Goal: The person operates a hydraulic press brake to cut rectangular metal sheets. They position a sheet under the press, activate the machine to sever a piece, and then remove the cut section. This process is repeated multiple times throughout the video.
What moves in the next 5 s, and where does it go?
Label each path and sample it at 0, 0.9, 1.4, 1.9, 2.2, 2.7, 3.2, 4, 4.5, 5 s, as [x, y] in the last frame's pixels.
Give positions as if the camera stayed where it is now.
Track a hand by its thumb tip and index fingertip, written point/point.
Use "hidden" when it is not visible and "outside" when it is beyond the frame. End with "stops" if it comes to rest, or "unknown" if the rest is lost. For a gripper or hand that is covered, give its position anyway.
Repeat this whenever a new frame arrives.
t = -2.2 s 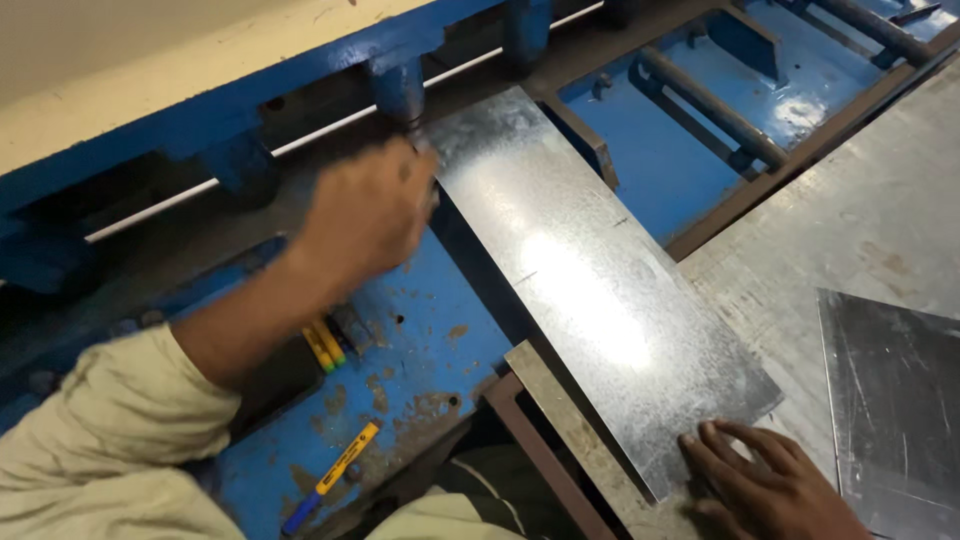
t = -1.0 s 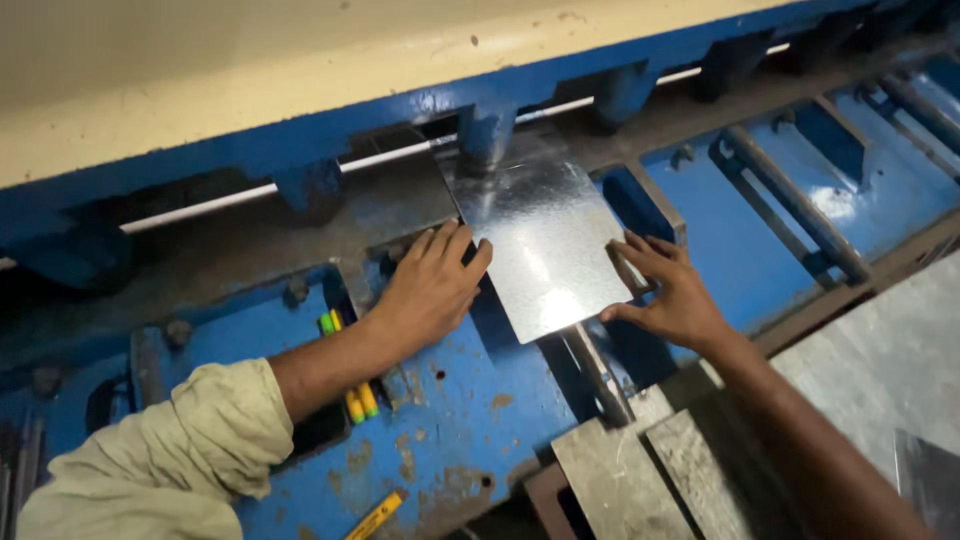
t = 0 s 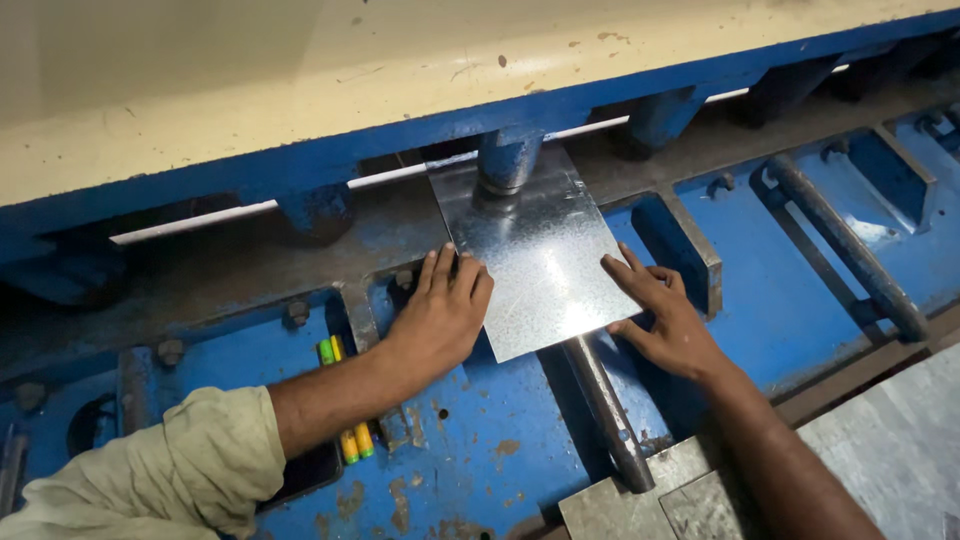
shiny rectangular metal sheet: [531, 255] [527, 248] [531, 250] [532, 250] [531, 251] [530, 248] [531, 248] [508, 239] [415, 200] [429, 172]
left hand: [472, 302]/[478, 269] [471, 302]/[477, 265] [470, 298]/[477, 264] [468, 296]/[472, 266] [466, 297]/[471, 266] [468, 296]/[472, 265] [486, 310]/[474, 266] [488, 333]/[453, 259] [462, 324]/[460, 311] [480, 257]/[448, 190]
right hand: [605, 331]/[609, 259] [609, 325]/[609, 256] [614, 325]/[615, 257] [604, 325]/[609, 258] [605, 325]/[609, 257] [606, 323]/[609, 256] [605, 323]/[609, 256] [600, 271]/[602, 221] [790, 368]/[809, 305] outside

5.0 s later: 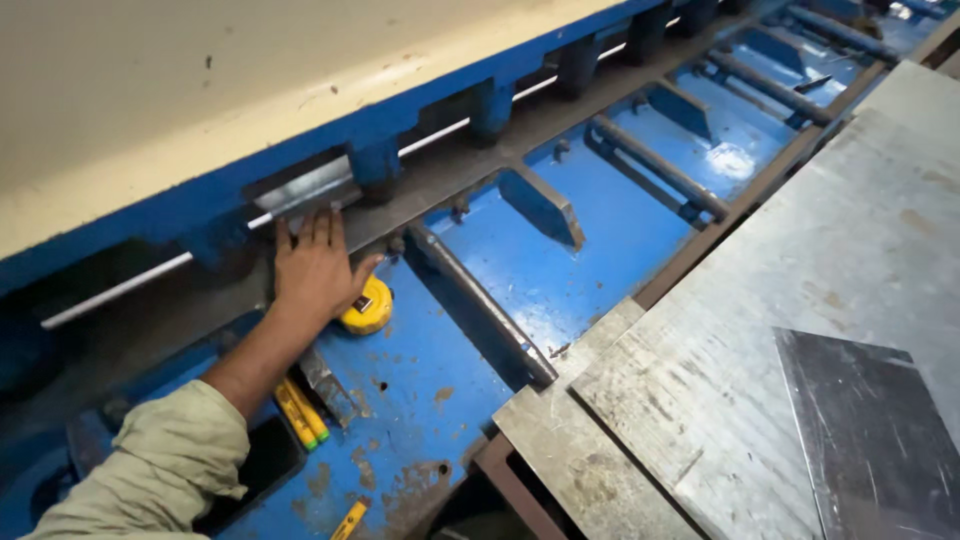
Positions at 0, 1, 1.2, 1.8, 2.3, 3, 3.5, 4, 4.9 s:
scratched rectangular metal sheet: [873, 450] outside outside [649, 407] [567, 391] [551, 374] [534, 391] [526, 349] [474, 312]
left hand: [379, 259]/[332, 206] [622, 428]/[621, 417] [636, 392]/[637, 365] [530, 230]/[521, 234] [342, 247]/[295, 239] [451, 382]/[483, 350] [484, 435]/[475, 429] [446, 366]/[438, 371] [485, 461]/[504, 423]
right hand: [880, 407]/[916, 366] outside outside/[850, 528] [667, 408]/[676, 345] [582, 323]/[606, 263] [582, 343]/[586, 302] [575, 336]/[574, 288] [552, 289]/[559, 256] [631, 404]/[564, 304]

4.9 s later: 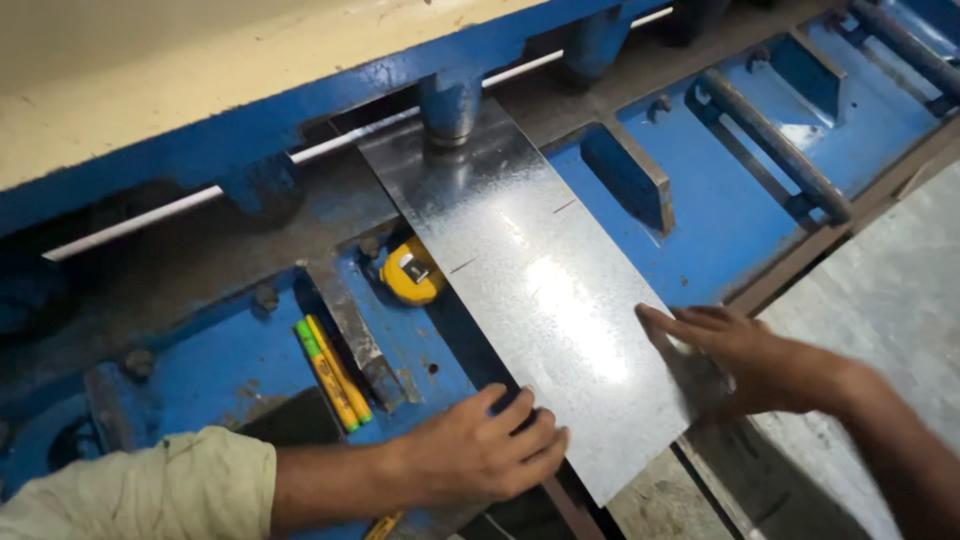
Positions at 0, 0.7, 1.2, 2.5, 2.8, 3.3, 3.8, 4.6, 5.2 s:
scratched rectangular metal sheet: [537, 293] [508, 215] [503, 199] stops
left hand: [532, 461]/[559, 425] [458, 290]/[464, 220] [459, 275]/[427, 208] [456, 281]/[422, 208] [453, 281]/[424, 208] [450, 282]/[423, 208] [450, 277]/[419, 205] [452, 275]/[420, 203] [453, 273]/[428, 203]
right hand: [701, 423]/[639, 296] [603, 276]/[596, 223] [586, 261]/[603, 197] [584, 260]/[600, 195] [582, 259]/[598, 196] [580, 256]/[596, 191] [578, 260]/[589, 200] stops

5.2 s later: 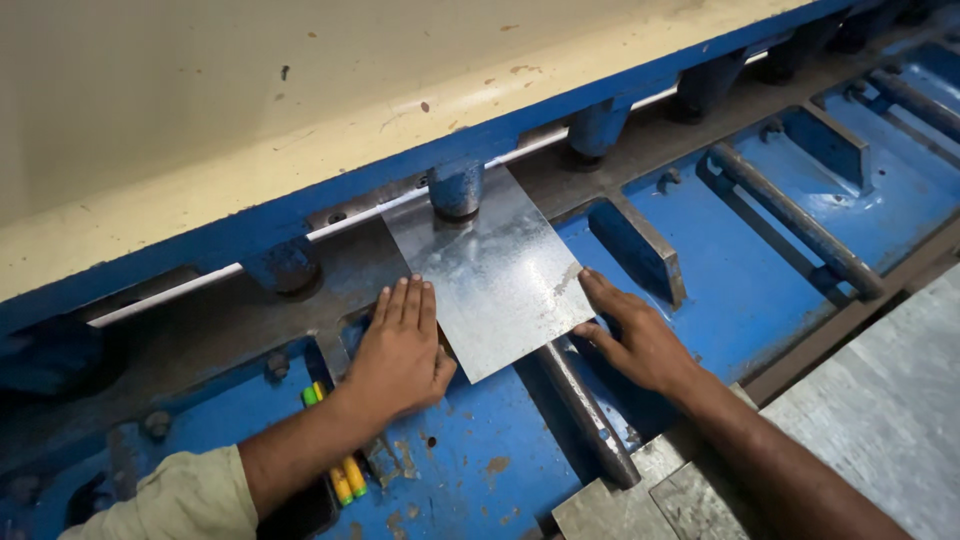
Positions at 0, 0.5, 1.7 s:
scratched rectangular metal sheet: [487, 274] [460, 256] hidden
left hand: [449, 350]/[423, 283] [446, 341]/[417, 262] [398, 288]/[374, 255]
right hand: [578, 330]/[582, 272] [552, 274]/[544, 243] [657, 350]/[668, 322]

